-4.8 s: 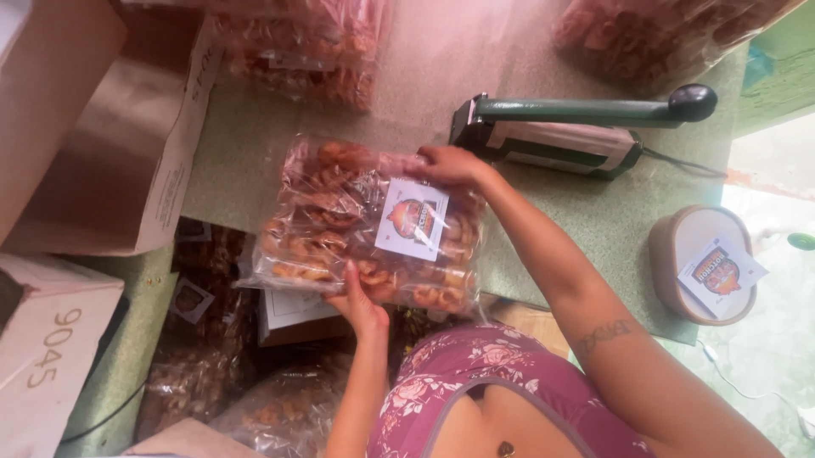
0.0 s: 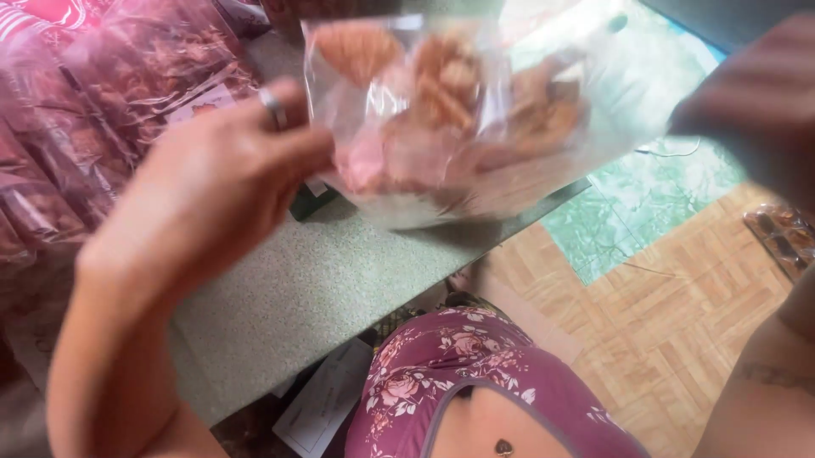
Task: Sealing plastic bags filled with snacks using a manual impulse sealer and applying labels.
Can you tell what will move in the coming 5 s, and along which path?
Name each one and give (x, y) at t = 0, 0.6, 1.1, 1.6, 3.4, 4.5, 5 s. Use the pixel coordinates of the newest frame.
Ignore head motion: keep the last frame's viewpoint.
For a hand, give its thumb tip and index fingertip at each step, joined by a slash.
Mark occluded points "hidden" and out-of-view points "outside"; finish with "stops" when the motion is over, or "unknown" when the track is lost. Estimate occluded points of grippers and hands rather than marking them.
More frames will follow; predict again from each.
unlabeled clear bag of snacks: (452, 121) (415, 189) (430, 178) (437, 176) (499, 139) (494, 153) (441, 208)
left hand: (313, 152)/(337, 154) (312, 205)/(298, 208) (322, 123)/(297, 150) (301, 148)/(311, 106) (456, 117)/(469, 121) (485, 70)/(502, 70) (392, 151)/(368, 168)
right hand: (680, 120)/(680, 137) (414, 235)/(346, 148) (488, 193)/(421, 150) (408, 179)/(340, 142) (604, 15)/(625, 42) (587, 145)/(581, 86) (439, 74)/(450, 83)

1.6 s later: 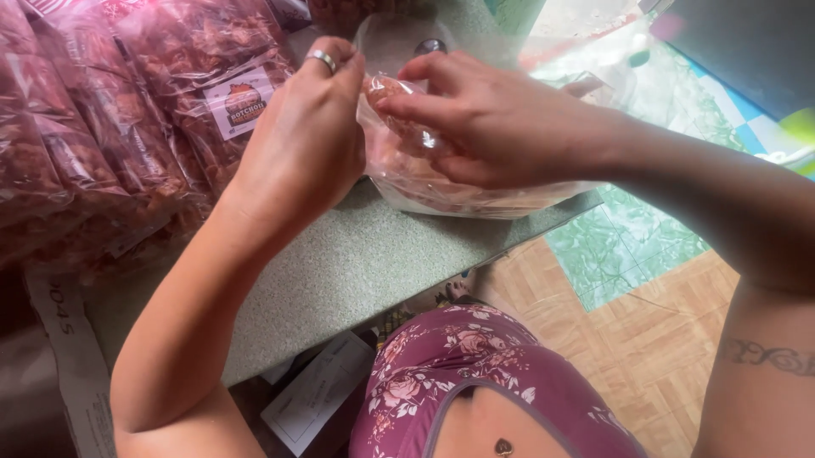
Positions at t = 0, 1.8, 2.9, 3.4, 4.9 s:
unlabeled clear bag of snacks: (465, 150) (525, 128) (518, 142) (463, 187) (390, 191)
left hand: (341, 110)/(354, 74) (487, 102)/(499, 105) (517, 64)/(534, 64) (423, 126)/(399, 140) (433, 205)/(381, 140)
right hand: (437, 149)/(379, 106) (635, 20)/(653, 47) (608, 142)/(607, 85) (476, 58)/(485, 68) (428, 159)/(399, 102)

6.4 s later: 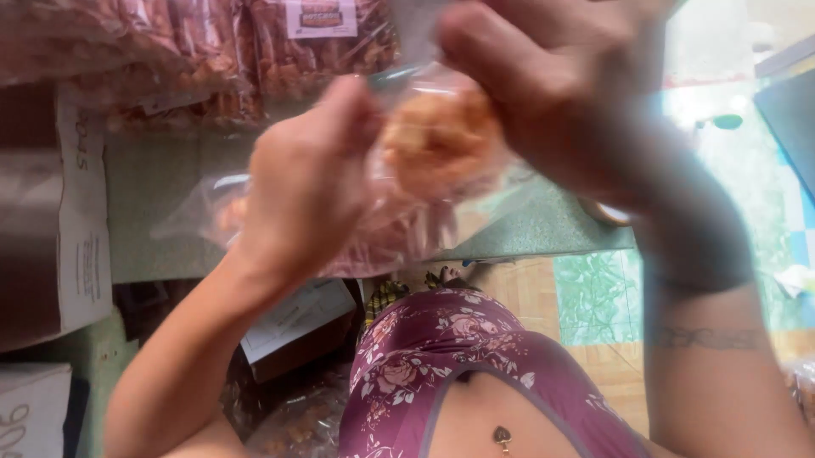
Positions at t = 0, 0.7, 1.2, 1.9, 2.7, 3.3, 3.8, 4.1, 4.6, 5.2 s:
unlabeled clear bag of snacks: (395, 178) (396, 214) (393, 212) (349, 162) (412, 133) (399, 151) (405, 149) (389, 148) (388, 156) (398, 153)
left hand: (367, 140)/(365, 142) (287, 236)/(296, 238) (284, 237)/(295, 239) (277, 141)/(287, 159) (476, 71)/(446, 81) (468, 76)/(444, 76) (329, 142)/(346, 96) (329, 157)/(325, 152) (341, 235)/(301, 220) (343, 187)/(337, 150)
right hand: (429, 36)/(453, 37) (312, 245)/(311, 191) (314, 288)/(298, 232) (394, 166)/(396, 78) (552, 155)/(512, 92) (465, 87)/(488, 65) (472, 29)/(481, 56) (480, 29)/(470, 58) (444, 47)/(465, 83) (449, 56)/(480, 78)

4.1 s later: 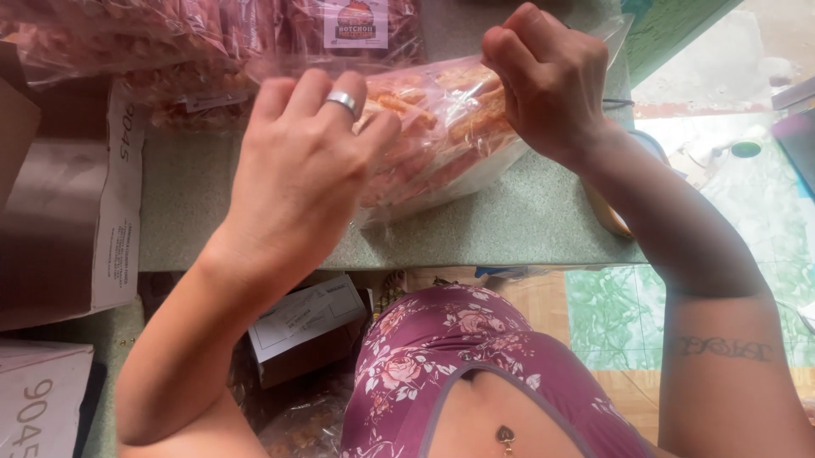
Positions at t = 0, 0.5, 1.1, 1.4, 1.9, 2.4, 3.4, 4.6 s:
unlabeled clear bag of snacks: (420, 137) (418, 147) (428, 143) (430, 150) (431, 150) (432, 151) (493, 163) (508, 147)
left hand: (367, 140)/(365, 135) (369, 219)/(332, 204) (375, 172)/(373, 136) (399, 191)/(377, 173) (322, 185)/(331, 176) (324, 127)/(306, 148) (459, 126)/(425, 126) (364, 64)/(384, 102)
right hand: (508, 34)/(498, 59) (474, 49)/(492, 82) (479, 57)/(506, 78) (478, 78)/(508, 96) (491, 73)/(515, 92) (498, 70)/(527, 89) (556, 128)/(576, 144) (710, 128)/(737, 120)

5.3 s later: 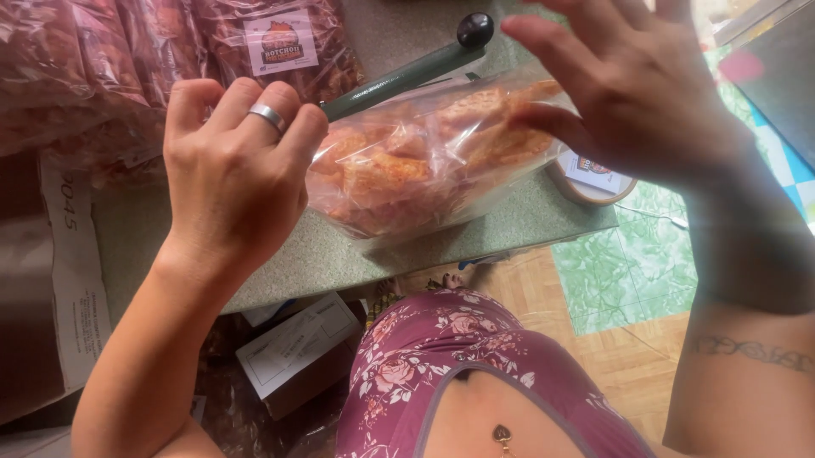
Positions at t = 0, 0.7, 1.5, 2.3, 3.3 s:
unlabeled clear bag of snacks: (427, 159) (424, 166) (469, 202) (495, 217) (499, 205)
left hand: (263, 107)/(296, 138) (310, 142)/(284, 153) (359, 195)/(361, 216) (401, 123)/(406, 122) (401, 83)/(399, 94)
right hand: (509, 116)/(522, 32) (544, 69)/(550, 99) (552, 165)/(543, 167) (515, 111)/(518, 118) (505, 83)/(512, 93)

